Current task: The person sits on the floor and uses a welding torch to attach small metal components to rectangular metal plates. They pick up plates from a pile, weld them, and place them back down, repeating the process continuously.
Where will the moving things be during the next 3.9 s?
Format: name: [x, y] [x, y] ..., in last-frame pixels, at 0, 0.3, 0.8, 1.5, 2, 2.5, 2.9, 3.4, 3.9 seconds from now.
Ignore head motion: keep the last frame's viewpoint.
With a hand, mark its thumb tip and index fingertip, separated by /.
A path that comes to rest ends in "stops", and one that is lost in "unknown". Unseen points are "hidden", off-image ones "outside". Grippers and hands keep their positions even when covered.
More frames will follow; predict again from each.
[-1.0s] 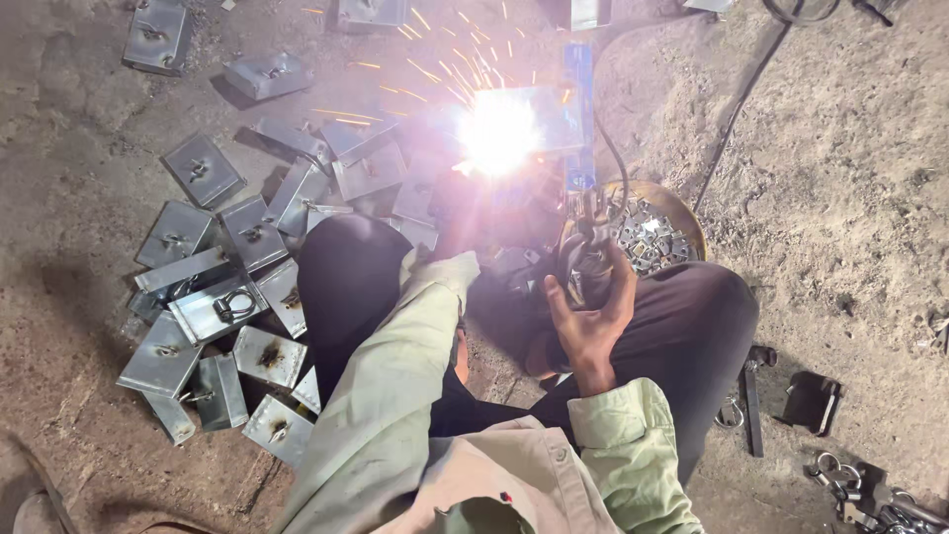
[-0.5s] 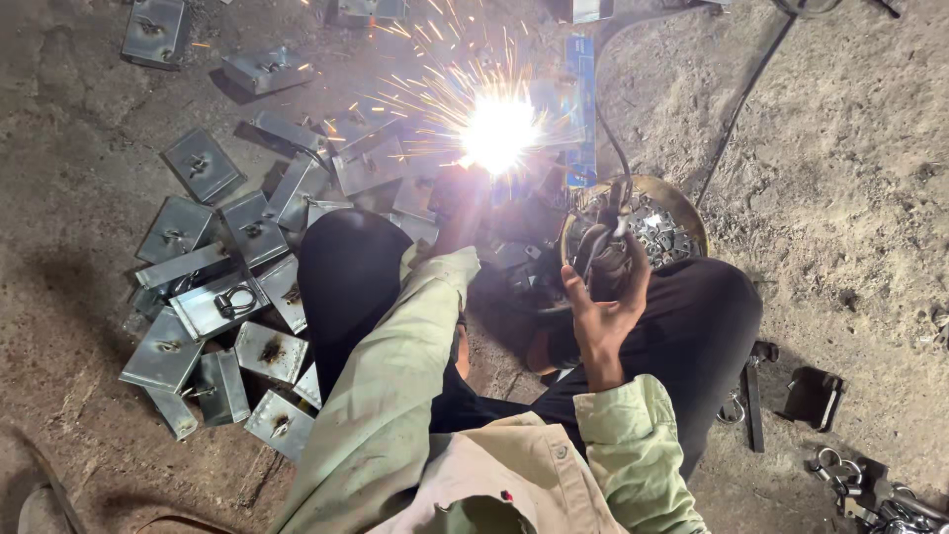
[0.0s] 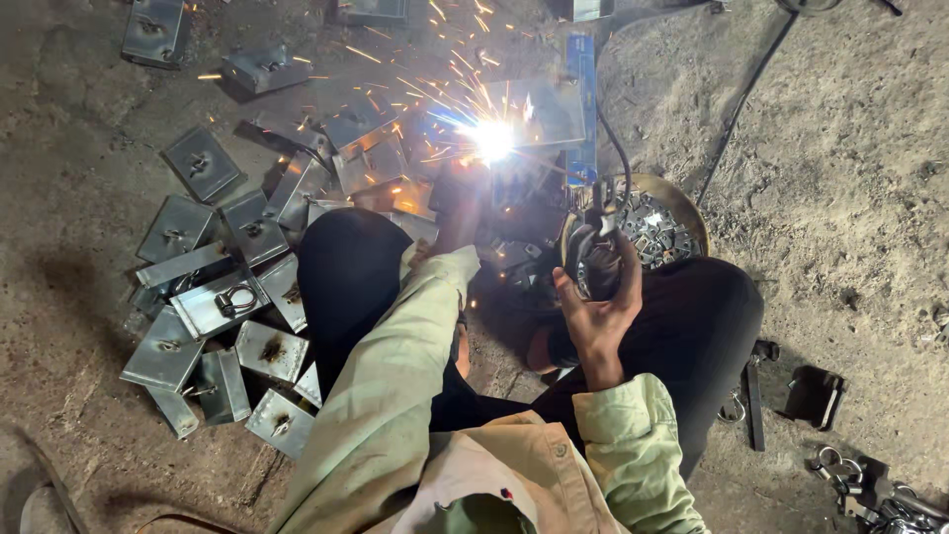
rectangular metal lock box: [531, 114] [532, 116] [532, 117] [501, 142] [483, 124] [474, 114] [473, 117] [471, 123] [473, 115]
welding electrode holder with rod: [596, 249] [634, 247] [632, 246] [658, 246] [657, 249] [592, 260] [584, 258] stops
left hand: [483, 162]/[481, 168] [483, 161]/[480, 167] [479, 151]/[480, 158] [439, 134]/[445, 144] [469, 148]/[471, 144] [462, 156]/[461, 147] [467, 157]/[463, 144] [468, 162]/[466, 155] [464, 162]/[464, 153]
right hand: [560, 272]/[619, 233] [579, 268]/[658, 247] [581, 267]/[661, 247] [603, 261]/[682, 247] [601, 267]/[684, 251] [567, 284]/[623, 254] [559, 281]/[613, 245] [555, 275]/[602, 231] [560, 273]/[613, 230]

